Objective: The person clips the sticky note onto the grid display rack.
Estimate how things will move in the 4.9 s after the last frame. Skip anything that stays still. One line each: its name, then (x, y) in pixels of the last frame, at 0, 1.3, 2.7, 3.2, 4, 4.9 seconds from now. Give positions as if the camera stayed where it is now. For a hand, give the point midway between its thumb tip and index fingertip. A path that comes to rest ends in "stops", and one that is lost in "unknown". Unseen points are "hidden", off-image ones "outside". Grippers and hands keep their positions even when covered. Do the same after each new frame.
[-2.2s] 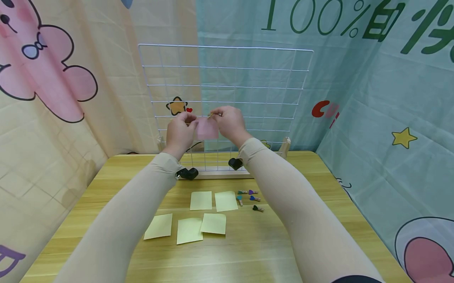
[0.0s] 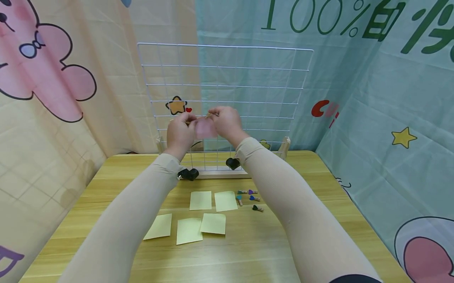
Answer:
left hand: (194, 119) (194, 118) (194, 119) (194, 120) (191, 132) (190, 150)
right hand: (206, 112) (205, 113) (205, 113) (207, 114) (228, 137) (240, 151)

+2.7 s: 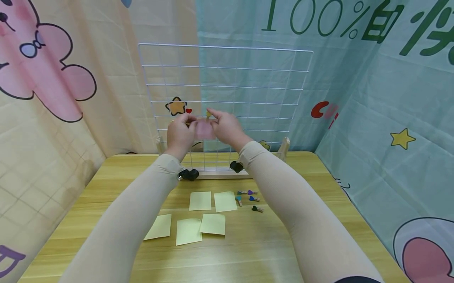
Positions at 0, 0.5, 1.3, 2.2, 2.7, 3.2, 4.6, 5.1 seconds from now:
left hand: (195, 120) (194, 121) (191, 132) (191, 150) (190, 162) (191, 169) (194, 183) (194, 187)
right hand: (206, 114) (207, 114) (228, 138) (240, 151) (244, 161) unknown

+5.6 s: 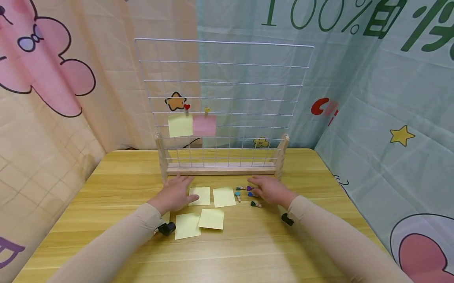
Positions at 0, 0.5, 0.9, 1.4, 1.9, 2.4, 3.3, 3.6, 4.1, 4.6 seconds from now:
left hand: (194, 187) (194, 192) (193, 194) stops

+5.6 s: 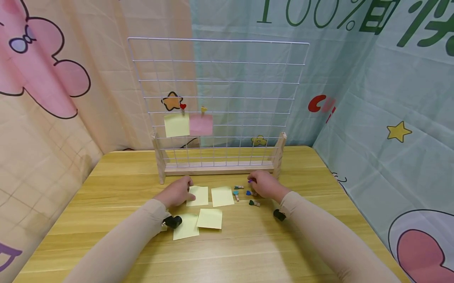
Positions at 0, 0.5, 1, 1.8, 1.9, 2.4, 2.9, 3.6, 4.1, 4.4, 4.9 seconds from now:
yellow sticky note: (197, 196) (197, 193) (196, 187) (200, 177) (201, 175) (203, 167) (205, 161) (209, 154) (213, 148) (216, 143) (220, 136)
purple heart clip: (250, 182) (250, 178) (248, 175) (247, 167) (246, 166) (246, 161) (247, 157) (245, 149) (244, 143) (242, 138) (240, 130)
left hand: (192, 194) (190, 187) (189, 180) (193, 170) (194, 169) (195, 162) (197, 155) (200, 148) (202, 144) (205, 140) (209, 132)
right hand: (247, 182) (246, 180) (245, 177) (245, 168) (245, 167) (246, 161) (247, 158) (246, 149) (245, 143) (244, 138) (241, 129)

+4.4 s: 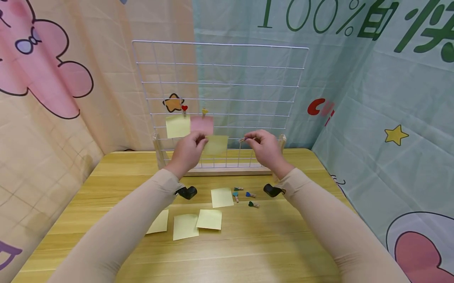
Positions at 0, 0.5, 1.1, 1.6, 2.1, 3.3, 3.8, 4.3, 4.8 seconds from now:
yellow sticky note: (216, 145) (220, 138) (223, 130) (223, 128) (224, 127) stops
purple heart clip: (243, 140) (240, 131) (239, 123) (238, 118) (235, 114) (232, 114) stops
left hand: (206, 141) (209, 133) (213, 124) (213, 121) stops
right hand: (244, 139) (241, 131) (239, 121) (238, 116) (235, 112) (230, 111) stops

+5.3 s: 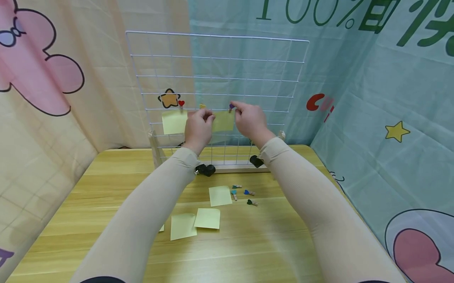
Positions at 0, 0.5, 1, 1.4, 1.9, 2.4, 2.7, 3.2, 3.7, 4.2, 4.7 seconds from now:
left hand: (212, 115) (212, 115) (212, 115) (212, 115) (208, 118) (196, 140) (190, 152) (192, 164) (201, 170) (207, 179) (207, 188)
right hand: (232, 104) (232, 105) (230, 106) (229, 106) (234, 114) (248, 140) (253, 151) (258, 160) (259, 166) (254, 178) (246, 183)

